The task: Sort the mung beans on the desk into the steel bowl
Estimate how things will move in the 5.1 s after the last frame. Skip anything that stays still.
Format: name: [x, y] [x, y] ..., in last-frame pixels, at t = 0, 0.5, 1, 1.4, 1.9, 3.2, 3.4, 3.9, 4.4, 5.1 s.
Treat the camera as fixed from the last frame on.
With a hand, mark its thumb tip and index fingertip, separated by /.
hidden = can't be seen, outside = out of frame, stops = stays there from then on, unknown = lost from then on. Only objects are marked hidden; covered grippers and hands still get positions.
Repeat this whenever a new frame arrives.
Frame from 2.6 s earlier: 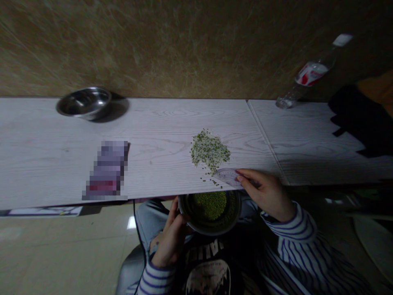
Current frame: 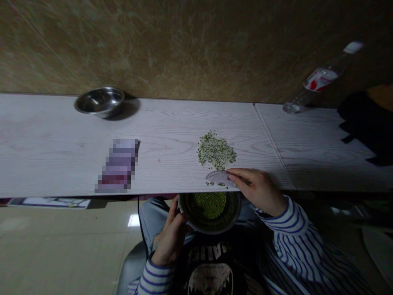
steel bowl with mung beans: [209, 208] [210, 207] [208, 207] [206, 207] [206, 207] [201, 211] [197, 214] [210, 220] [211, 218] [217, 214]
clear plastic protractor: [220, 177] [231, 171] [223, 171] [220, 172] [220, 172] [203, 187] [216, 178] [246, 184] [267, 194] [242, 176]
left hand: [188, 213]/[182, 192] [188, 213]/[183, 193] [186, 214]/[180, 192] [184, 213]/[179, 192] [185, 213]/[179, 191] [179, 218]/[174, 196] [179, 224]/[173, 202] [190, 229]/[182, 205] [194, 231]/[188, 208] [200, 224]/[188, 203]
right hand: [231, 176]/[225, 172] [240, 171]/[234, 165] [235, 171]/[230, 165] [231, 171]/[224, 167] [231, 173]/[223, 168] [213, 186]/[206, 181] [226, 181]/[220, 174] [261, 190]/[255, 181] [283, 204]/[277, 191] [250, 173]/[239, 167]

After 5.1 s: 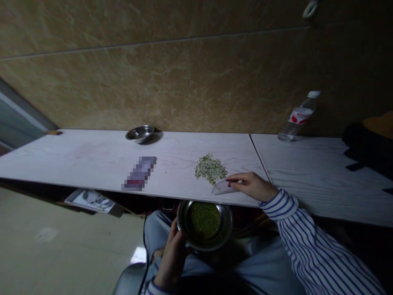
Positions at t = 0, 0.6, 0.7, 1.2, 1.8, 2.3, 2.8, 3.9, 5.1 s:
steel bowl with mung beans: [204, 223] [207, 214] [208, 212] [213, 211] stops
clear plastic protractor: [224, 187] [212, 171] [211, 170] [210, 162] [226, 155] [222, 159] [219, 164] [214, 174] [211, 177]
pile of mung beans and rice: [210, 169] [206, 166] [207, 166] [205, 163] [209, 164] stops
left hand: [186, 226]/[182, 210] [191, 215]/[185, 201] [193, 211]/[188, 198] [196, 209]/[190, 197] [196, 209]/[191, 198] [196, 210]/[193, 198] stops
right hand: [230, 184]/[223, 180] [219, 169]/[211, 166] [218, 167]/[211, 165] [216, 160]/[209, 159] [228, 156]/[226, 152] [225, 159]/[223, 156] [222, 164]/[219, 161] [221, 172]/[216, 170] [220, 177]/[215, 174]

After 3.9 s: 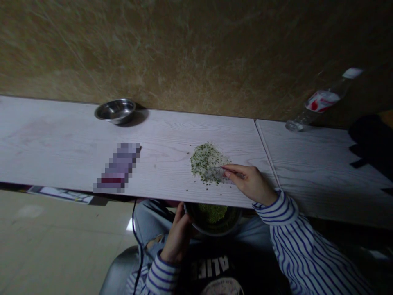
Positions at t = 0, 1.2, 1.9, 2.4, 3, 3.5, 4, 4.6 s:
clear plastic protractor: [216, 174] [213, 176] [225, 184] [222, 185] [219, 187] [217, 187] stops
right hand: [226, 172]/[220, 167] [225, 178]/[218, 172] [236, 183]/[229, 178] [233, 185]/[225, 179] [229, 185]/[222, 180] [228, 186]/[222, 180] stops

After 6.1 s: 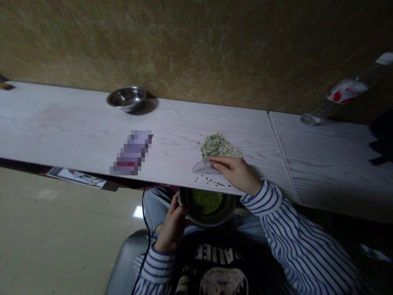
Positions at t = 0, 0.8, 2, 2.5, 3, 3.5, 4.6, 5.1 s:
steel bowl with mung beans: [208, 204] [212, 206] [219, 209] [219, 209] [218, 209] [217, 208] [223, 210] [221, 210]
clear plastic protractor: [206, 167] [243, 171] [252, 175] [252, 172] [249, 174] [248, 173] [257, 183] [238, 186]
left hand: [189, 208]/[186, 189] [192, 207]/[189, 189] [200, 210]/[197, 192] [200, 210]/[197, 192] [199, 209]/[196, 192] [198, 210]/[196, 191] [204, 213]/[199, 192] [202, 214]/[198, 192]
right hand: [215, 165]/[207, 160] [252, 171]/[246, 164] [264, 174]/[257, 168] [261, 172]/[256, 167] [260, 173]/[254, 168] [258, 173]/[252, 168] [269, 188]/[265, 181] [247, 191]/[245, 183]

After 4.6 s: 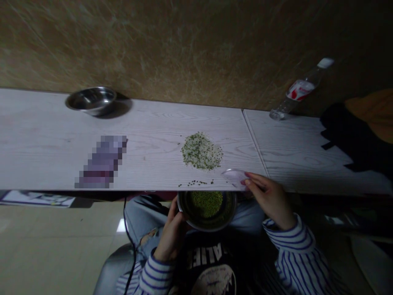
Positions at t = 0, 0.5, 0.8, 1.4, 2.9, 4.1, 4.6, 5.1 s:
steel bowl with mung beans: [207, 207] [206, 208] [198, 206] [189, 207] [199, 211] [190, 205] [193, 205] [198, 203]
clear plastic protractor: [236, 177] [220, 182] [208, 182] [190, 178] [241, 168] [176, 127] [182, 141] [190, 145]
left hand: [188, 214]/[183, 193] [187, 215]/[182, 194] [181, 215]/[176, 193] [169, 216]/[164, 194] [178, 214]/[175, 196] [167, 203]/[164, 190] [171, 201]/[167, 190] [177, 203]/[173, 188]
right hand: [246, 180]/[243, 174] [227, 185]/[225, 178] [216, 186]/[213, 178] [199, 176]/[193, 170] [250, 168]/[247, 163] [179, 124]/[173, 123] [185, 135]/[179, 136] [194, 139]/[187, 141]

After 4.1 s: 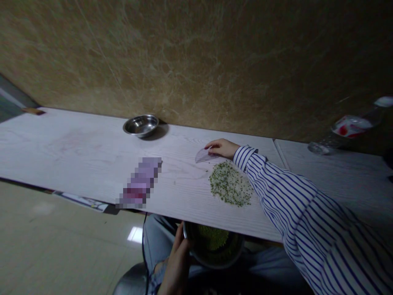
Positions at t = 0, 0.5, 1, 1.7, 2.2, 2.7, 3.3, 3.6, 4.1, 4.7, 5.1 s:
steel bowl with mung beans: [214, 243] [217, 244] [223, 244] [224, 246] [225, 246] [229, 248] [229, 248] [228, 247] [229, 249] [222, 246] [219, 244]
clear plastic protractor: [206, 155] [210, 170] [219, 175] [232, 151] [227, 160] [229, 170] [225, 181] [225, 185] [225, 192] [206, 157] [199, 174]
pile of mung beans and rice: [230, 184] [231, 185] [230, 188] [229, 186] [229, 186] [228, 186] [226, 189] [226, 190] [227, 194] stops
left hand: [191, 237]/[187, 218] [195, 235]/[190, 218] [201, 239]/[197, 218] [203, 240]/[197, 218] [204, 241]/[199, 219] [208, 242]/[203, 220] [209, 244]/[204, 220] [208, 243]/[204, 221] [208, 243]/[204, 222] [199, 244]/[195, 220] [196, 243]/[193, 219]
right hand: [209, 152]/[203, 150] [214, 165]/[208, 165] [224, 171]/[216, 170] [238, 150]/[232, 145] [231, 158]/[227, 155] [233, 169]/[227, 165] [232, 183]/[224, 178] [233, 187]/[224, 182] [234, 192]/[225, 186] [211, 154]/[205, 152] [204, 169]/[198, 167]

